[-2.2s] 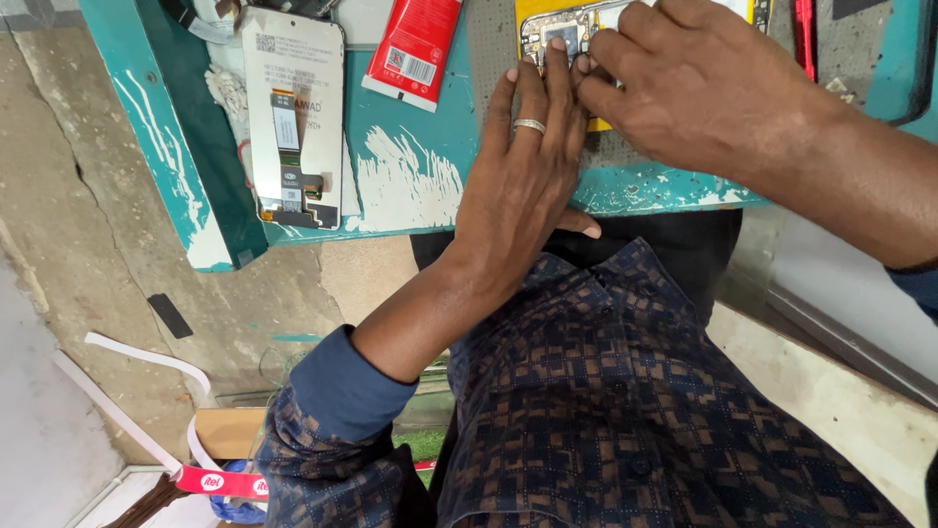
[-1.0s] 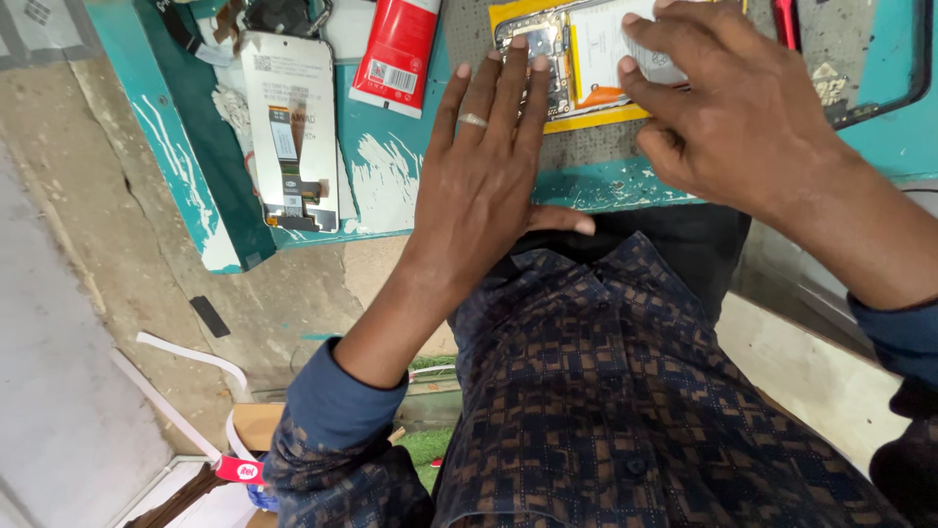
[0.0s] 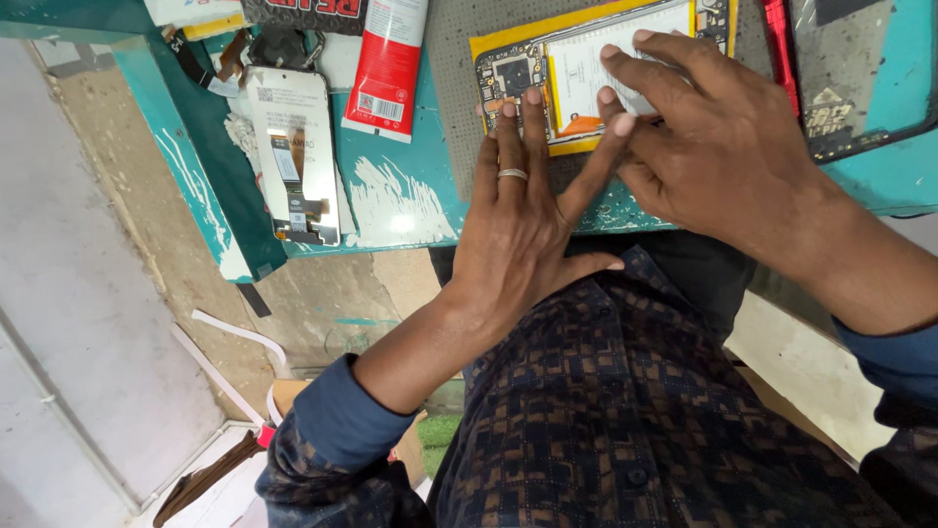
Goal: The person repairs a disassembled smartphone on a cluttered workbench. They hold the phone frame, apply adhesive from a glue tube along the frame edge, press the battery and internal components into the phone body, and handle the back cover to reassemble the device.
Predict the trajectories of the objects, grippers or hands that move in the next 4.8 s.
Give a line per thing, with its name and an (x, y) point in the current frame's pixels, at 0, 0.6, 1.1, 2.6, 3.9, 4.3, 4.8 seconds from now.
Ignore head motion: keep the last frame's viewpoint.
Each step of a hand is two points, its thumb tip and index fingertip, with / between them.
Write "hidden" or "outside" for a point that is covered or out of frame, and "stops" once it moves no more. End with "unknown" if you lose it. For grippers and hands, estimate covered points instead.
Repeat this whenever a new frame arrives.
left hand: (618, 272)/(619, 128) (610, 272)/(656, 147) (684, 284)/(542, 115) (657, 243)/(509, 99) (652, 226)/(527, 77) (671, 231)/(549, 81) (666, 252)/(532, 65)
right hand: (621, 143)/(616, 114) (631, 135)/(609, 101) (633, 144)/(608, 98) (633, 157)/(611, 101) (634, 157)/(608, 104) (643, 182)/(613, 105) (658, 168)/(618, 90)

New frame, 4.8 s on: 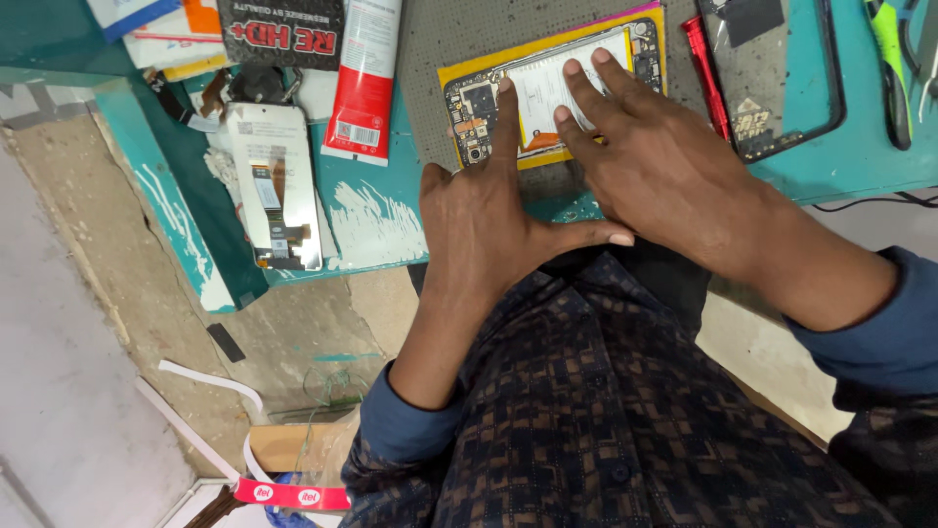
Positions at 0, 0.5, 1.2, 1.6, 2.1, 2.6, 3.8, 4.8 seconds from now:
left hand: (629, 250)/(494, 91) (537, 210)/(470, 137) (570, 226)/(516, 125) (572, 234)/(503, 112) (549, 251)/(502, 110) (535, 253)/(497, 140) (545, 270)/(491, 119) (547, 263)/(497, 114)
right hand: (614, 177)/(572, 110) (572, 155)/(544, 106) (549, 155)/(521, 110) (567, 148)/(533, 100) (561, 152)/(530, 105) (597, 158)/(573, 107) (591, 169)/(574, 109) (589, 163)/(571, 105)

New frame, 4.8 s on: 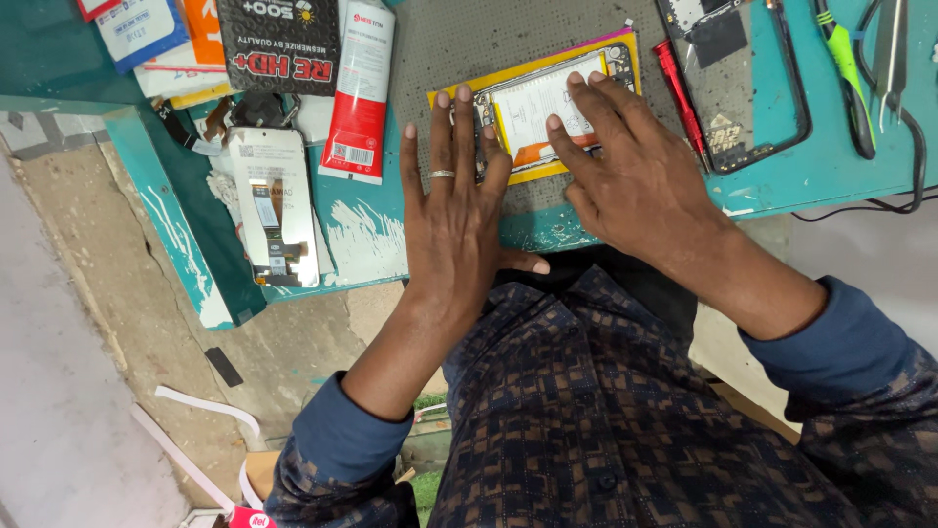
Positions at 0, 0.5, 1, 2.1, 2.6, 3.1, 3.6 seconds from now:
left hand: (539, 277)/(487, 135) (535, 272)/(489, 146) (540, 270)/(494, 141) (533, 280)/(487, 136) (530, 282)/(492, 141) (560, 280)/(483, 129) (556, 267)/(487, 131)

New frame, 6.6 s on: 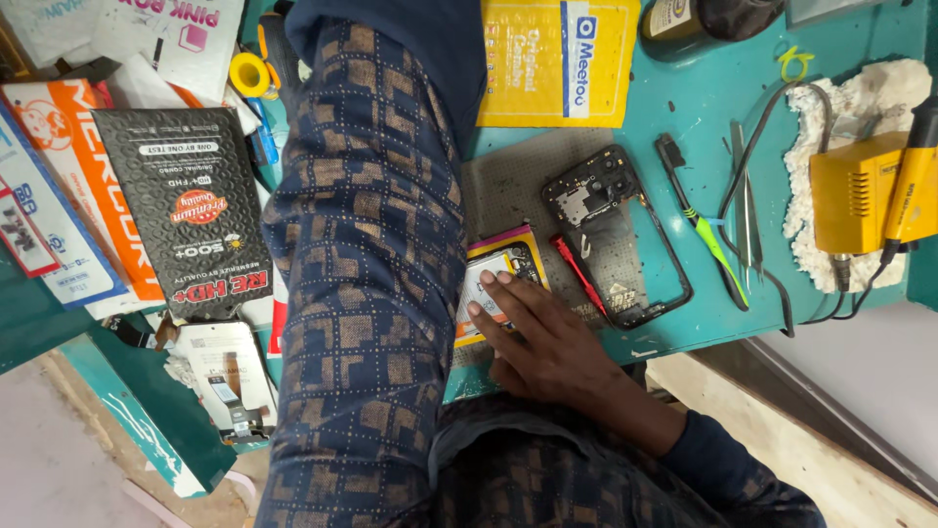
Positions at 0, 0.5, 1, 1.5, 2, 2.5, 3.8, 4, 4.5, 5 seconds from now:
right hand: (497, 354)/(477, 308) (496, 353)/(476, 308) (514, 325)/(481, 288) (520, 307)/(481, 279) (520, 309)/(481, 278) (521, 304)/(486, 274) (479, 325)/(450, 282) (483, 330)/(454, 283) (496, 311)/(494, 298) (497, 317)/(469, 287)

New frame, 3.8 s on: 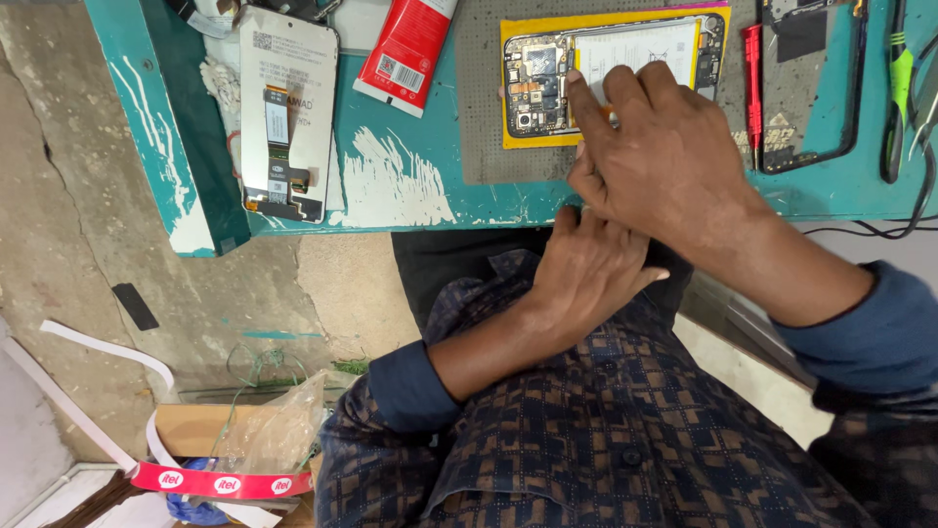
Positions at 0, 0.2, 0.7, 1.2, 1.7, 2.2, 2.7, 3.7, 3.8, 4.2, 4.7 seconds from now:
left hand: (658, 280)/(622, 220) (641, 302)/(633, 217) (602, 300)/(571, 227) (572, 232)/(538, 168) (579, 182)/(542, 81) (575, 191)/(535, 83) (570, 198)/(535, 93) (572, 209)/(535, 80) (573, 209)/(534, 84) (573, 220)/(535, 91) (568, 238)/(541, 98)
right hand: (592, 143)/(581, 77) (592, 154)/(584, 81) (607, 140)/(616, 117) (607, 146)/(593, 96) (638, 150)/(638, 83) (627, 149)/(632, 87) (626, 144)/(633, 80) stops

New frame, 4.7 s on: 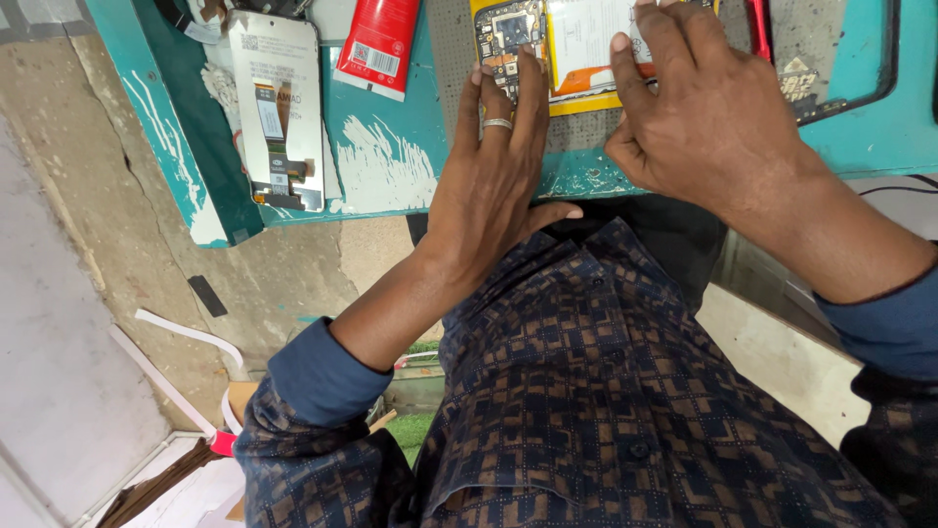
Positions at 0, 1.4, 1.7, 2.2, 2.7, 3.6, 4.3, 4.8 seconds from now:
black plastic phone back frame: (832, 31) (832, 31) (832, 31) (832, 31) (832, 31) (832, 31) outside outside
left hand: (574, 214)/(530, 67) (650, 225)/(615, 35) (668, 228)/(622, 35) (705, 204)/(645, 6) (705, 212)/(657, 7) (558, 133)/outside (678, 174)/(690, 55) (792, 165)/(813, 34)
right hand: (624, 109)/(628, 36) (659, 115)/(658, 55) (653, 123)/(651, 66) (749, 73)/(731, 2) (728, 32)/(737, 15) (829, 71)/(923, 21) outside outside

